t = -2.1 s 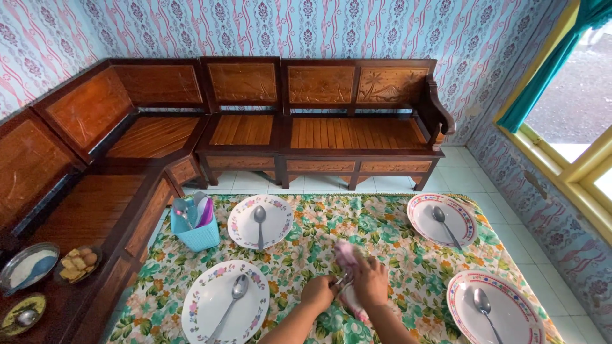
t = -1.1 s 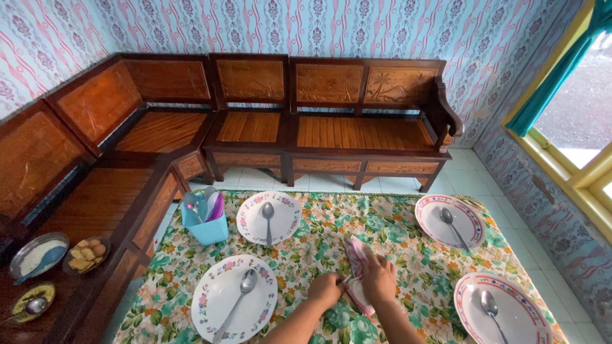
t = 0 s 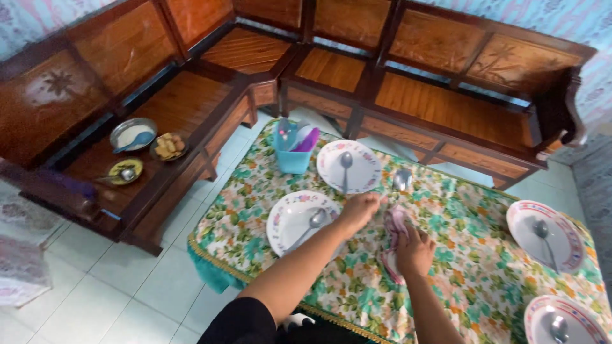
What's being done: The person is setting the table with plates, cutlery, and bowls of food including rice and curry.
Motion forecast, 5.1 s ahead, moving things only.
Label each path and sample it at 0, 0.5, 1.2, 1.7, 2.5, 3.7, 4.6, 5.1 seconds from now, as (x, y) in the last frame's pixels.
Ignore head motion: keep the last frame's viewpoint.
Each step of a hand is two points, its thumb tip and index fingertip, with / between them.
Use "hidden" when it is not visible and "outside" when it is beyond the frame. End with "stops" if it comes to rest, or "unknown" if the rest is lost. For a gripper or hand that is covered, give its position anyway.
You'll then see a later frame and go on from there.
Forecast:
pink striped cloth: (395, 239) (393, 236) (389, 236) (390, 234) (358, 239) (440, 212) (460, 191) (413, 171)
metal spoon: (398, 185) (295, 102) (295, 130) (298, 130) (298, 134) hidden hidden hidden
left hand: (379, 203)/(377, 210) (299, 123)/(298, 123) (292, 146)/(290, 148) (291, 145)/(291, 149) (357, 176)/(362, 168) (401, 234)/(394, 215) (406, 219)/(399, 202) (404, 219)/(398, 201)
right hand: (402, 232)/(406, 224) (401, 231)/(406, 223) (397, 234)/(403, 224) (396, 233)/(403, 223) (361, 249)/(367, 231) (442, 232)/(452, 210) (462, 199)/(467, 184) (419, 179)/(419, 162)

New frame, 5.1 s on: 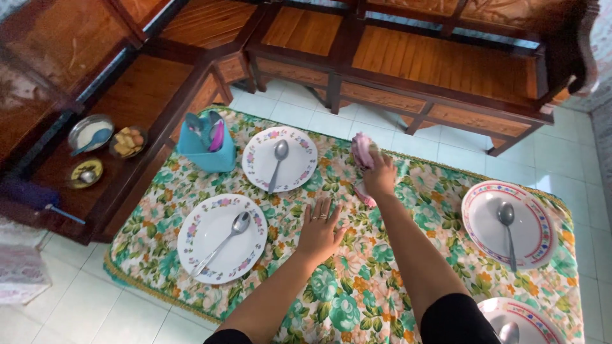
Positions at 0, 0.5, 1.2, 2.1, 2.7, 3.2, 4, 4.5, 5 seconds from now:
pink striped cloth: (363, 162) (360, 210) (366, 255) (396, 338) outside outside (607, 342) (574, 302) (587, 262)
white plate with red patterned rim: (518, 329) (518, 329) (518, 329) (518, 329) (518, 329) outside stops
left hand: (343, 227)/(338, 204) (326, 234)/(301, 205) (321, 251)/(310, 226) (323, 320)/(325, 283) outside/(419, 313) (474, 330)/(457, 298) (478, 318)/(469, 307) (487, 270)/(451, 239) (490, 252)/(477, 235)
right hand: (371, 171)/(370, 151) (370, 201)/(364, 194) (370, 264)/(370, 245) outside/(395, 342) outside outside outside (582, 314)/(578, 303) (602, 282)/(598, 259)

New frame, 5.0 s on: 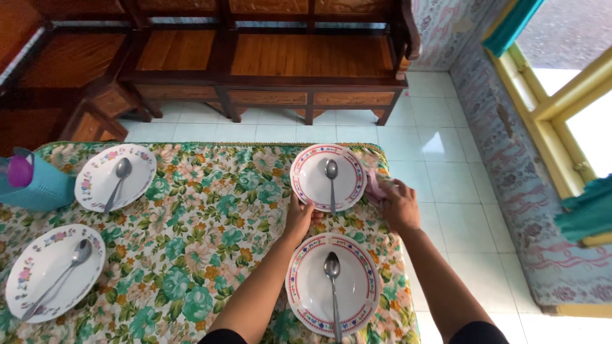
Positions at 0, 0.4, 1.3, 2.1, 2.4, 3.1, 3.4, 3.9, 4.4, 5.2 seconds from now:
pink striped cloth: (377, 187) (358, 146) (371, 236) (175, 288) (197, 254) (203, 218) (219, 169) (152, 215) (123, 256) (79, 312)
left hand: (311, 201)/(305, 191) (313, 198)/(304, 183) (271, 226)/(256, 210) (180, 272)/(171, 251) (174, 273)/(167, 248) (179, 252)/(171, 232) (170, 243)/(162, 224) (172, 240)/(164, 222) (102, 237)/(99, 223) (39, 245)/(43, 233)
right hand: (389, 199)/(382, 183) (376, 155)/(371, 141) (379, 226)/(376, 216) (204, 277)/(202, 259) (231, 251)/(236, 231) (238, 214)/(234, 200) (238, 176)/(241, 160) (184, 199)/(178, 193) (158, 253)/(151, 239) (136, 304)/(133, 287)

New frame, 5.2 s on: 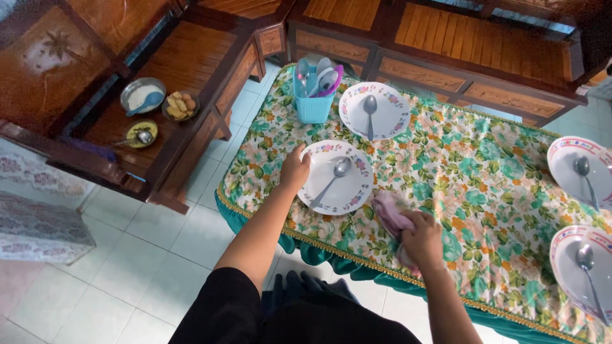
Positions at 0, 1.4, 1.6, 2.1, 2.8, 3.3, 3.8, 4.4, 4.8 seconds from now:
pink striped cloth: (394, 221) (244, 205) (227, 194) (213, 119) (259, 128) (273, 117) (210, 95) stops
white plate with floral rim: (334, 177) (321, 175) stops
left hand: (309, 154)/(303, 145) (270, 180)/(274, 165) (269, 177)/(270, 161) (253, 135)/(260, 132) (270, 132)/(276, 130) (226, 116)/(240, 121) (170, 121)/(188, 128) (145, 113)/(162, 121) (138, 102)/(154, 111)
right hand: (407, 231)/(402, 215) (288, 241)/(289, 220) (271, 234)/(273, 211) (270, 162)/(269, 141) (295, 150)/(298, 137) (315, 143)/(317, 131) (228, 119)/(222, 104) (172, 117)/(169, 114) (175, 110)/(172, 110)

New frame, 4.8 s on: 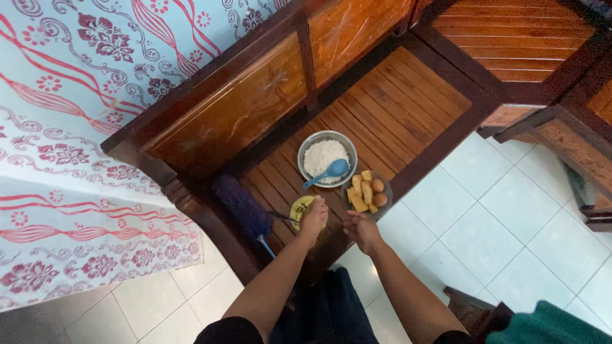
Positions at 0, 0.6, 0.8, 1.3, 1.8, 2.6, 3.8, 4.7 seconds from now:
metal bowl of rice with blue paddle: (327, 159) (336, 163) (336, 163) (336, 165) (339, 206) outside outside hidden
left hand: (318, 196)/(325, 201) (309, 168)/(311, 174) (306, 169)/(309, 172) (291, 161)/(296, 162) (291, 183)/(314, 190) (332, 271)/(371, 300) outside outside
right hand: (353, 218)/(347, 212) (340, 195)/(340, 194) (340, 190)/(337, 188) (341, 187)/(340, 189) (366, 239)/(363, 243) outside outside unknown

